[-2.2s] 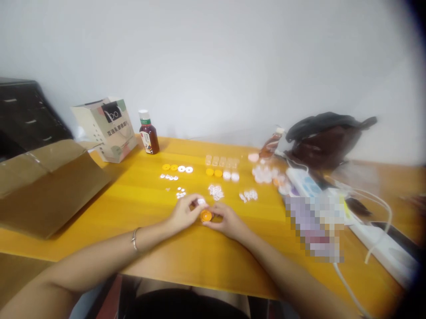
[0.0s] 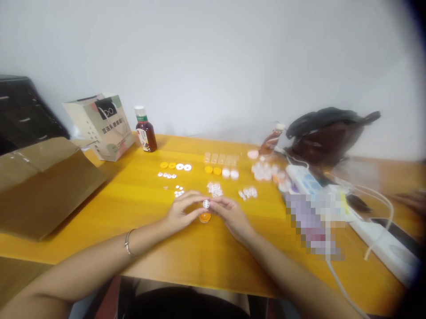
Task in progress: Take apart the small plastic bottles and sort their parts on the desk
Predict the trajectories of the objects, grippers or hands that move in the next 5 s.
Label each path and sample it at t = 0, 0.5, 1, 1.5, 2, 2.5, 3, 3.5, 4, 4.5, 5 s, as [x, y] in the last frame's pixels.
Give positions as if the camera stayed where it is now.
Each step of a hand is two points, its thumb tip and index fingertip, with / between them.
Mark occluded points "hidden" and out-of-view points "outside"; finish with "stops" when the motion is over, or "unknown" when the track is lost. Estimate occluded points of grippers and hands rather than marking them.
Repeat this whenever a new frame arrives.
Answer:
left hand: [204, 210]/[208, 200] [202, 210]/[209, 201] [203, 214]/[212, 207] [204, 213]/[211, 206] [200, 205]/[203, 196] [200, 204]/[206, 194] [204, 203]/[211, 199] [206, 208]/[205, 196] [205, 208]/[205, 214] [205, 208]/[206, 216] [205, 205]/[205, 213]
right hand: [210, 204]/[209, 202] [208, 207]/[207, 204] [210, 208]/[204, 207] [210, 203]/[209, 208] [229, 187]/[226, 192] [218, 193]/[219, 194] [214, 199]/[213, 198] [210, 213]/[208, 208] [206, 217]/[209, 210] [212, 206]/[218, 218] [210, 204]/[213, 217]

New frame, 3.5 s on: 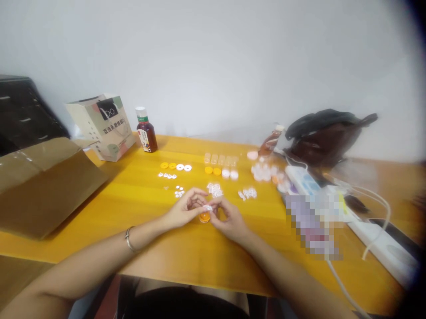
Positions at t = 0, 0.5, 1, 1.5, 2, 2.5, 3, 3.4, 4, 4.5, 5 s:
small white plastic insert: [207, 208] [206, 210] [208, 211] [207, 208] [200, 200] [200, 197] [202, 200] [208, 203] [251, 188] [249, 191] hidden
small clear plastic collar: hidden hidden hidden hidden [218, 199] [211, 194] [210, 199] stops
left hand: [206, 208]/[206, 196] [206, 207]/[206, 214] [206, 207]/[207, 216] [205, 204]/[205, 213] [199, 197]/[200, 205] [198, 195]/[200, 201] [201, 198]/[200, 205] [204, 202]/[202, 210] [206, 227]/[205, 210] [205, 224]/[204, 214] [209, 232]/[205, 218]
right hand: [210, 212]/[208, 208] [206, 217]/[210, 210] [212, 205]/[218, 218] [211, 204]/[213, 217] [220, 198]/[225, 211] [213, 194]/[212, 195] [214, 193]/[213, 192] [208, 207]/[205, 202] [251, 187]/[251, 188] [249, 188]/[250, 190] [205, 232]/[207, 218]

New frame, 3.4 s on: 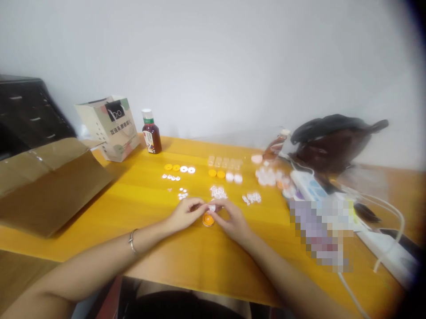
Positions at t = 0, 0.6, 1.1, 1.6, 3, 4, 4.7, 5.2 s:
orange plastic disc: [208, 220] [208, 219] [207, 219] [211, 225] [246, 181] stops
small white plastic insert: [212, 207] [255, 193] [253, 195] hidden hidden hidden hidden hidden
left hand: [208, 206]/[206, 214] [209, 231]/[209, 214] [209, 228]/[208, 218] [212, 237]/[208, 222] [209, 235]/[211, 223] [208, 236]/[211, 223] [206, 231]/[210, 226] [208, 224]/[210, 225]
right hand: [212, 211]/[209, 206] [256, 192]/[256, 193] [253, 193]/[255, 194] [209, 237]/[210, 222] [243, 183]/[246, 178] [211, 229]/[217, 218] [209, 234]/[212, 221] [207, 233]/[211, 224]

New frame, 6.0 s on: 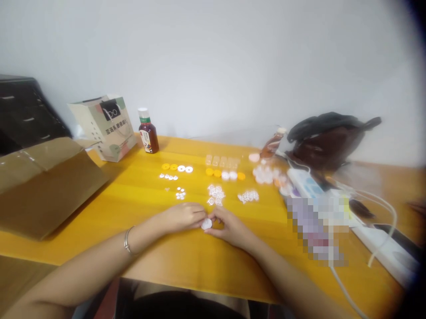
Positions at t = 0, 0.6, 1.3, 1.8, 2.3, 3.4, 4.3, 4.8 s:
left hand: [204, 220]/[203, 218] [183, 191]/[181, 194] [201, 217]/[205, 215] [206, 225]/[210, 225] [208, 224]/[209, 224] [184, 191]/[182, 190] [179, 186]/[184, 189] [195, 205]/[198, 204]

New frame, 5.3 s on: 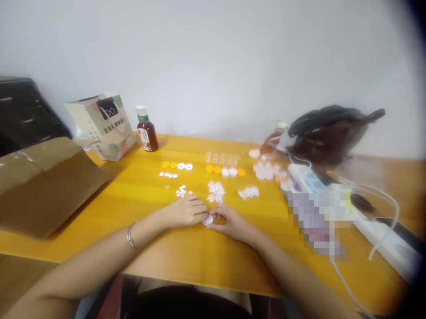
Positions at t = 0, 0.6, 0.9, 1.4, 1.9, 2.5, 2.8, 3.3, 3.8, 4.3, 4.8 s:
white plastic ring body: [208, 220] [209, 219] [209, 219] [208, 219] [207, 218] [207, 218] [207, 218] [207, 219] [208, 218] [209, 220] [179, 168]
left hand: [204, 215]/[204, 216] [204, 218]/[204, 219] [203, 218]/[205, 219] [205, 218]/[206, 217] [205, 212]/[205, 213] [163, 185]/[163, 187] [165, 187]/[164, 189] [167, 188]/[165, 188] [208, 225]/[210, 219] [207, 225]/[210, 218] [179, 171]/[177, 165]

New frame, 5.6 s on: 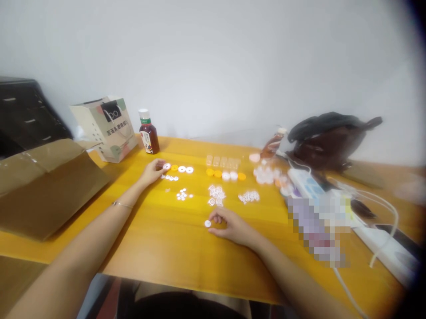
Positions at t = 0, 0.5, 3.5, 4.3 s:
left hand: [169, 169]/[165, 164] [166, 165]/[164, 161] [189, 191]/[190, 192] [181, 178]/[182, 178]

